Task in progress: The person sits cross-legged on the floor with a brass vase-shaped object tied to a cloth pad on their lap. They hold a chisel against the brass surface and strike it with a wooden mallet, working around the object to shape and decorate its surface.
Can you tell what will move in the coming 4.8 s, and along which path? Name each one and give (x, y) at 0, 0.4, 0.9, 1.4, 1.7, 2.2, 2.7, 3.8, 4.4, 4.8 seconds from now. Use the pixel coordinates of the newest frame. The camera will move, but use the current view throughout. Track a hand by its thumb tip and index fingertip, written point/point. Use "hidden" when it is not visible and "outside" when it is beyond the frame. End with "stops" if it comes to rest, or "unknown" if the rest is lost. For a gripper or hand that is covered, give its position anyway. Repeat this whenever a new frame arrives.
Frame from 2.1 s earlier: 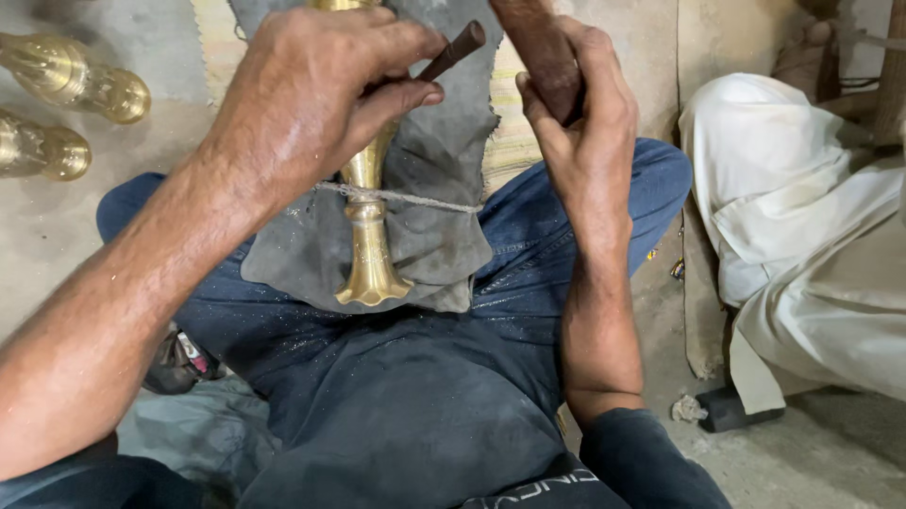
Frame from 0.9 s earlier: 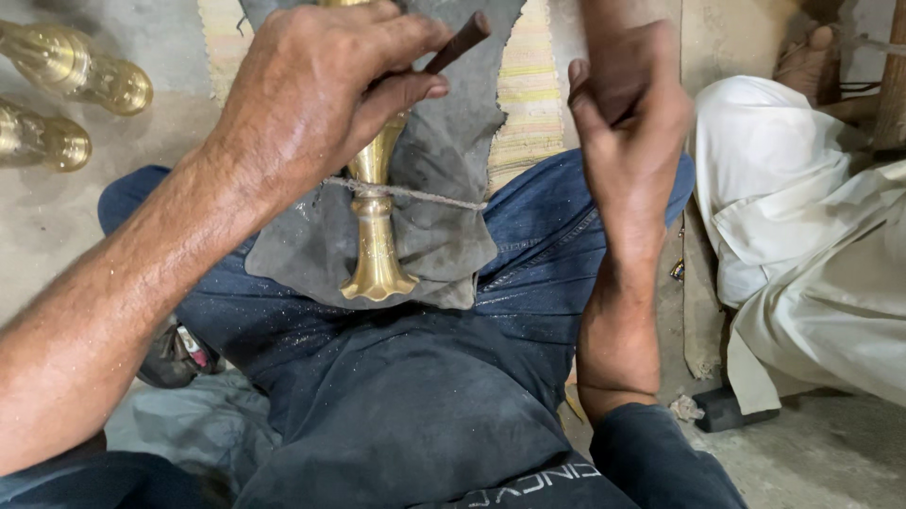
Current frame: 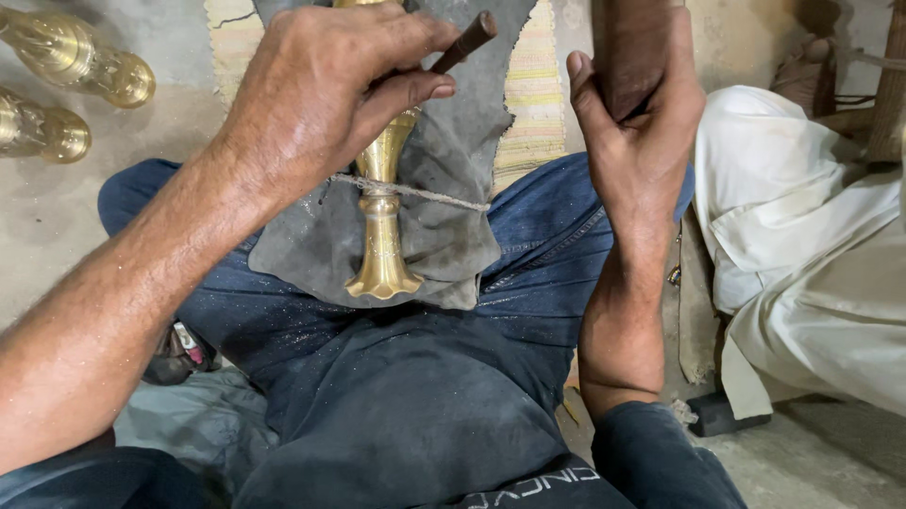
dark metal chisel: (453, 55) (443, 60) (435, 59) (431, 56) (425, 51) (423, 51) (415, 47) (399, 49) (385, 55) (380, 51)
wooden mallet: (634, 49) (542, 48) (629, 43) (630, 40) (536, 28) (543, 22) (592, 9) (508, 8) (471, 14) (469, 6)
left hand: (447, 94)/(444, 41) (440, 100)/(433, 52) (426, 100)/(425, 49) (420, 99)/(420, 52) (414, 92)/(410, 47) (411, 100)/(409, 53) (401, 91)/(400, 44) (389, 92)/(386, 48) (387, 88)/(378, 41) (382, 87)/(372, 43)
right hand: (570, 84)/(620, 50) (582, 96)/(617, 53) (570, 69)/(615, 38) (581, 81)/(627, 15) (576, 84)/(612, 9) (603, 75)/outside (586, 66)/(636, 3) (604, 67)/outside (600, 51)/outside (593, 46)/outside

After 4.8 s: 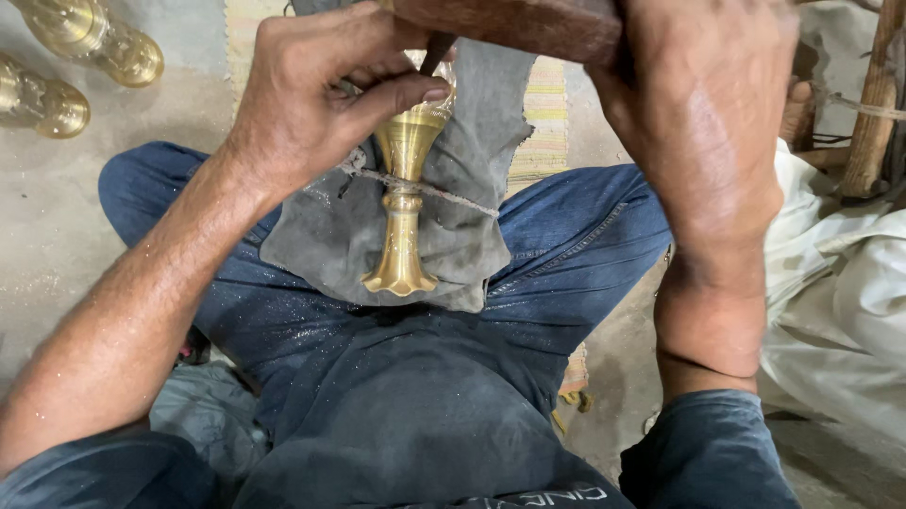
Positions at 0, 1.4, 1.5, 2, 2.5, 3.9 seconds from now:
dark metal chisel: (435, 55) (400, 38) (394, 41) (382, 46) (369, 37) (341, 28)
wooden mallet: (521, 21) outside (575, 4) outside outside hidden
left hand: (431, 91)/(429, 47) (407, 81)/(399, 38) (394, 83)/(393, 39) (393, 80)/(387, 37) (380, 79)/(374, 36) (367, 64)/(355, 31)
right hand: (634, 69)/(645, 23) (632, 34)/(638, 5) (626, 30)/(633, 3) (630, 19)/outside (608, 14)/outside outside

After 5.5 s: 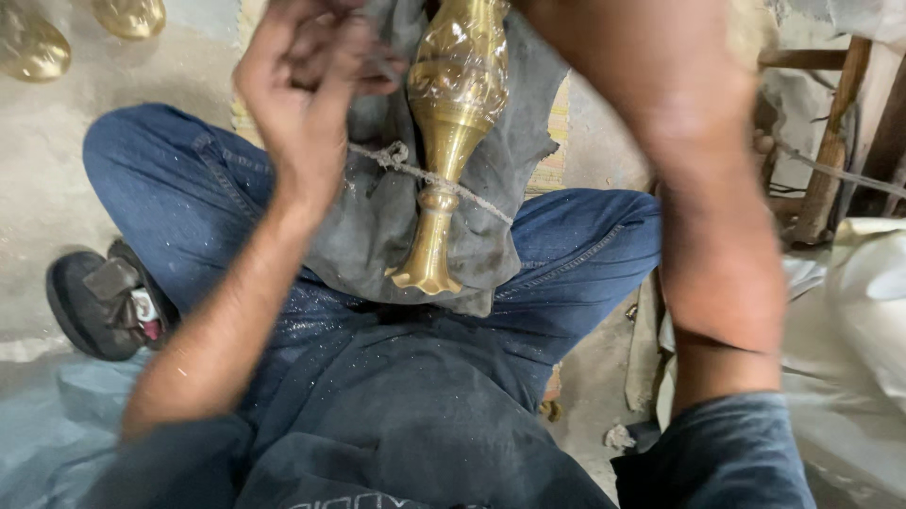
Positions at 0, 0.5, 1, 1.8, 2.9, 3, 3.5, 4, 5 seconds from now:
dark metal chisel: (361, 57) (346, 62) (426, 49) (574, 98) (572, 101) (570, 104) (567, 102) stops
wooden mallet: hidden hidden hidden (607, 72) (677, 89) (612, 78) (660, 89) (677, 102) (640, 91)
brass vase: (454, 120) hidden hidden (496, 169) stops
left hand: (366, 38)/(364, 10) (370, 71)/(359, 49) (454, 79)/(439, 49) (557, 137)/(565, 92) (557, 135)/(562, 94) (555, 135)/(562, 94) stops

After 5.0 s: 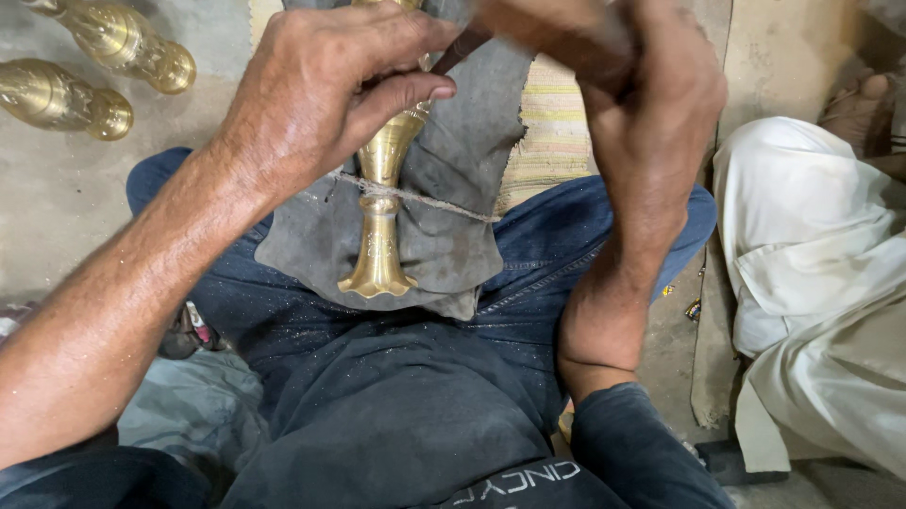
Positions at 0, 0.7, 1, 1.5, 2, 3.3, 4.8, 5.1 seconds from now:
dark metal chisel: (452, 55) (451, 54) (444, 50) (439, 51) (437, 49) (422, 52) (250, 117) (278, 117)
wooden mallet: (563, 34) (612, 37) (624, 37) (541, 36) (547, 27) (524, 36) (380, 22) (379, 9)
brass vase: (385, 146) (385, 146) (385, 146) (385, 146) (385, 146) (385, 146) (363, 98) (350, 93)
left hand: (441, 100)/(442, 50) (436, 99)/(435, 47) (431, 96)/(436, 49) (425, 98)/(424, 51) (425, 97)/(424, 50) (406, 91)/(405, 46) (272, 113)/(259, 90) (293, 123)/(284, 95)
right hand: (587, 66)/(620, 27) (577, 35)/(626, 0) (581, 44)/(621, 12) (574, 46)/(620, 18) (572, 55)/(604, 9) (583, 57)/(605, 3) (371, 124)/outside (369, 112)/outside

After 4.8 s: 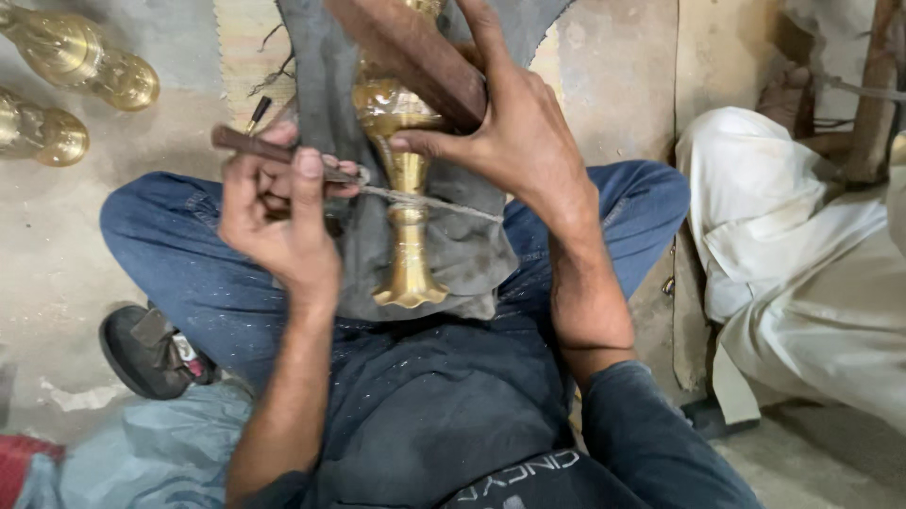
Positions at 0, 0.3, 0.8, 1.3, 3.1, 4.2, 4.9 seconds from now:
dark metal chisel: (283, 154) (314, 153) (303, 152) (294, 149) (358, 152) hidden (361, 148)
wooden mallet: (413, 57) (414, 45) (443, 33) (402, 46) (411, 100) (394, 126) (376, 112)
brass vase: (401, 130) (384, 128) (384, 132) (404, 139) (437, 181) stops
left hand: (307, 150)/(289, 126) (332, 159)/(318, 131) (329, 158)/(316, 134) (311, 145)/(296, 126) (385, 153)/(352, 150) (389, 162)/(353, 167) (389, 154)/(353, 158)
right hand: (401, 152)/outside (405, 143)/outside (421, 117)/outside (395, 139)/outside (575, 74)/(592, 55) (561, 129)/(576, 109) (564, 128)/(579, 107)

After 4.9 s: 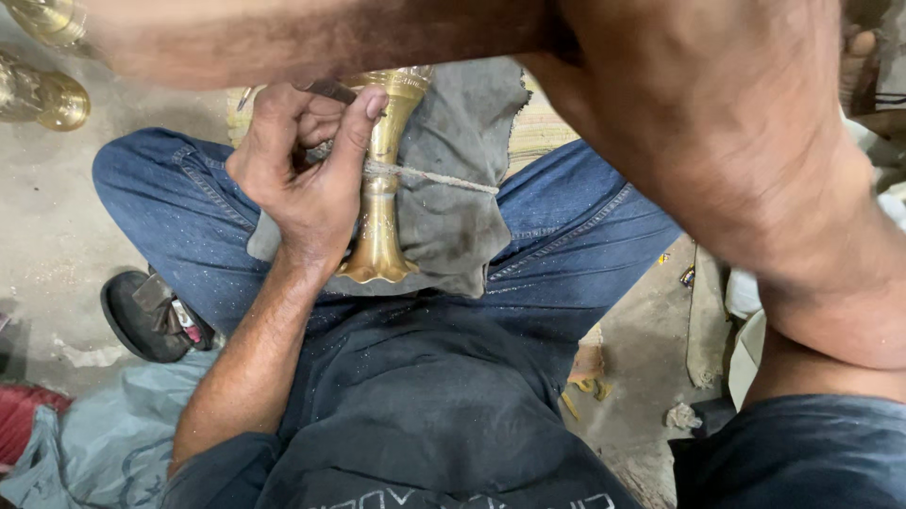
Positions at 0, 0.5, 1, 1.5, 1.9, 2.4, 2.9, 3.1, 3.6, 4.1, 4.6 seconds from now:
dark metal chisel: (335, 92) hidden hidden hidden hidden hidden (356, 99) (355, 97) (352, 92) (350, 86) (362, 92)
wooden mallet: (333, 35) (394, 43) (325, 50) (347, 42) (387, 45) (331, 51) (353, 43) (349, 65) (388, 45) (448, 18) (417, 34)
left hand: (368, 100)/(326, 103) (370, 102)/(332, 92) (368, 104)/(335, 102) (372, 113)/(333, 108) (371, 99)/(334, 91) (373, 103)/(342, 110) (375, 111)/(343, 100) (371, 110)/(348, 104) (377, 110)/(341, 96) (379, 100)/(347, 72) (386, 94)/(356, 74)
right hand: (561, 59)/(580, 33) (572, 70)/(596, 44) (568, 60)/(592, 29) (565, 63)/(589, 32) (568, 54)/(594, 20) (571, 59)/(582, 28) (562, 58)/(574, 26) (566, 60)/(579, 25) (569, 58)/(586, 37) (571, 55)/(601, 36) (573, 36)/(601, 18)

